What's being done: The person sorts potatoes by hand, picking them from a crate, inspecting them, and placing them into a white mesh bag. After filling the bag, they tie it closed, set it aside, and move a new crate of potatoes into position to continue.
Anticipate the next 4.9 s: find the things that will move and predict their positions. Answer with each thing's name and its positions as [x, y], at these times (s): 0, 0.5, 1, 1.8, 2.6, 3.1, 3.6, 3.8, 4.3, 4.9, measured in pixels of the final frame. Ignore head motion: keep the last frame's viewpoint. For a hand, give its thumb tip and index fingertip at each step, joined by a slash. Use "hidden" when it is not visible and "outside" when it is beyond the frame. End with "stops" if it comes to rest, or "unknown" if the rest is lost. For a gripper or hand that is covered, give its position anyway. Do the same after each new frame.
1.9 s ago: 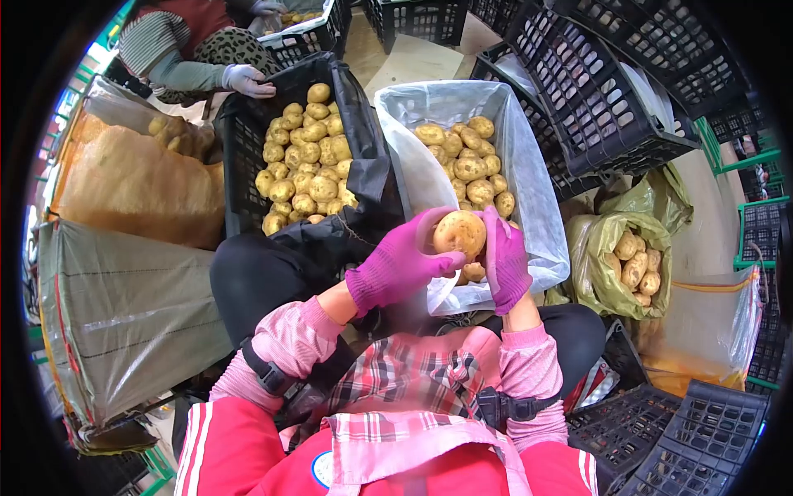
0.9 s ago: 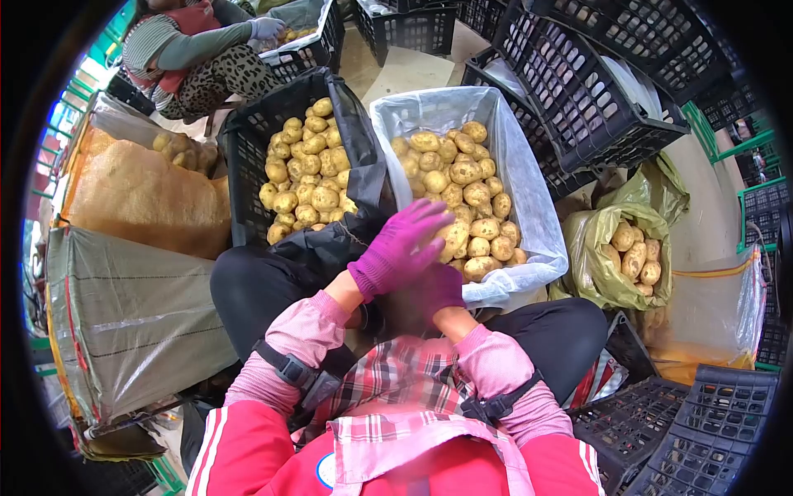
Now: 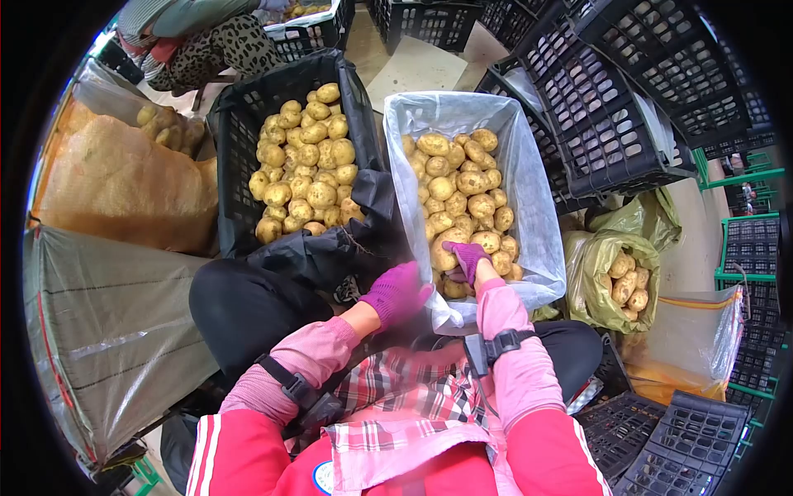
large oblong potato: [449, 248] [461, 245] [482, 257] [495, 249] [384, 207] [260, 125] stops
left hand: [430, 285]/[416, 274] [463, 259]/[439, 217] [456, 218]/[460, 224] [480, 251]/[476, 217] [371, 185]/[400, 187] [393, 175]/[397, 169] [398, 295]/[416, 268] [403, 307]/[413, 271] [409, 302]/[413, 270] [414, 215]/[426, 207]
right hand: [442, 246]/[456, 249] [459, 279]/[474, 225] [477, 290]/[502, 232] [503, 271]/[522, 232] [498, 262]/[502, 245] [464, 256]/[508, 229] [405, 310]/[406, 307] [450, 241]/[446, 233] [422, 224]/[431, 218] [490, 206]/[482, 188]

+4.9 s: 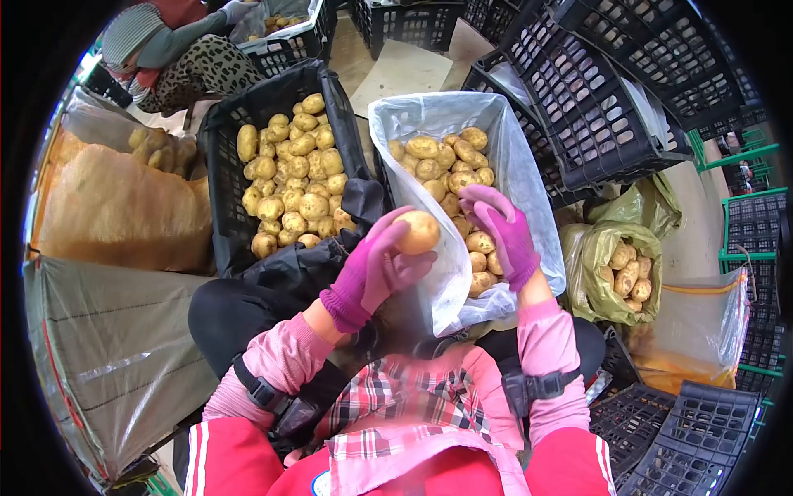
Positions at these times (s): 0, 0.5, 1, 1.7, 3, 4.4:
small round potato: [416, 232] [390, 222] [268, 178] hidden hidden hidden
small yellow potato: hidden hidden [440, 187] [423, 221] [401, 249] [419, 278]
left hand: [399, 223]/[412, 214] [407, 245]/[386, 203] [268, 190]/[299, 185] [427, 238]/[413, 203] [405, 232]/[409, 222] [431, 238]/[432, 213]
right hand: [477, 207]/[469, 190] [438, 193]/[446, 183] [453, 178]/[438, 175] [433, 224]/[429, 205] [408, 269]/[419, 261] [447, 239]/[455, 200]

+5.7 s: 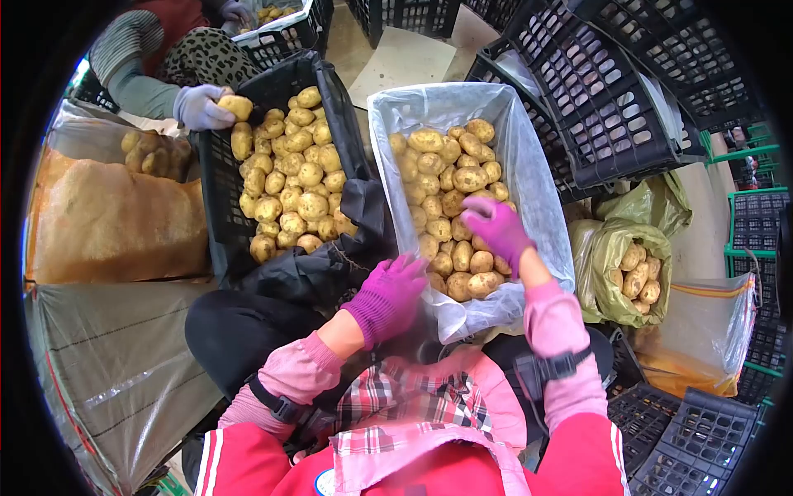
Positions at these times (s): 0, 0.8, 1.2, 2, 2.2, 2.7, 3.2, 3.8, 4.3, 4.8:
brown-spotted potato: hidden [438, 244] [448, 238] [438, 233] [434, 233] [312, 188] hidden hidden hidden hidden
large blotchy potato: [470, 179] [470, 179] [470, 179] [470, 179] [470, 179] [470, 179] [470, 179] [460, 181] [463, 250] [467, 242]
left hand: [412, 304]/[424, 280] [440, 256]/[423, 219] [415, 223]/[430, 206] [418, 230]/[423, 207] [406, 216]/[424, 201] [298, 179]/[294, 173] [422, 277]/[444, 250] [432, 279]/[426, 229] [467, 276]/[452, 213] [466, 236]/[463, 224]
right hand: [464, 216]/[463, 202] [430, 288]/[448, 211] [437, 280]/[457, 203] [425, 266]/[453, 196] [427, 264]/[456, 193] [457, 230]/[469, 204] [426, 293]/[429, 288] [458, 178]/[458, 166] [494, 229]/[471, 218] [500, 239]/[496, 189]

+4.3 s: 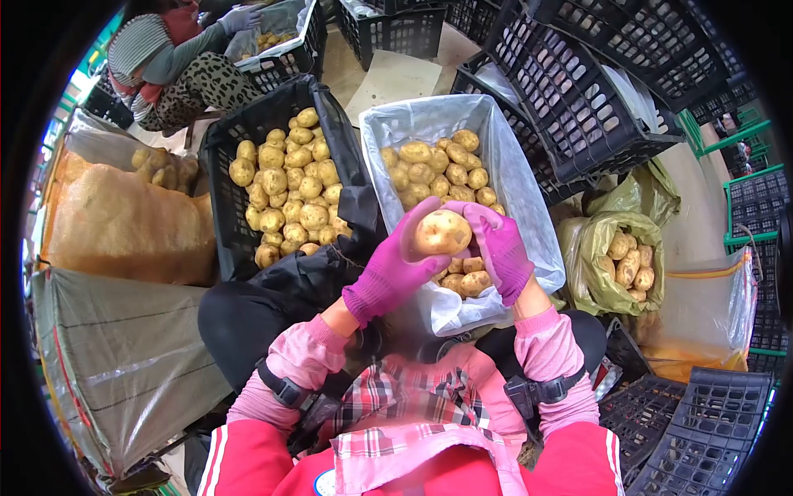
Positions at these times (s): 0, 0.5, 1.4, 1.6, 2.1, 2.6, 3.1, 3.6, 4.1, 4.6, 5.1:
large blotchy potato: [442, 233] [448, 226] [453, 221] [470, 226] [512, 224] [508, 222] [511, 215] [498, 219] [344, 190] hidden hidden
left hand: [446, 253]/[431, 202] [445, 220]/[445, 216] [445, 216]/[448, 191] [458, 223]/[460, 198] [472, 201]/[481, 210] [495, 213]/[495, 200] [504, 230]/[491, 176] [476, 208]/[484, 185] [336, 179]/[337, 176] [411, 285]/[424, 253] [431, 335]/[436, 314]
right hand: [466, 210]/[449, 206] [470, 215]/[468, 178] [445, 244]/[450, 193] [460, 252]/[469, 199] [513, 245]/[523, 199] [533, 223]/[518, 198] [541, 213]/[495, 198] [524, 222]/[493, 203] [478, 232]/[486, 213] [421, 288]/[425, 282] [465, 303]/[463, 274]

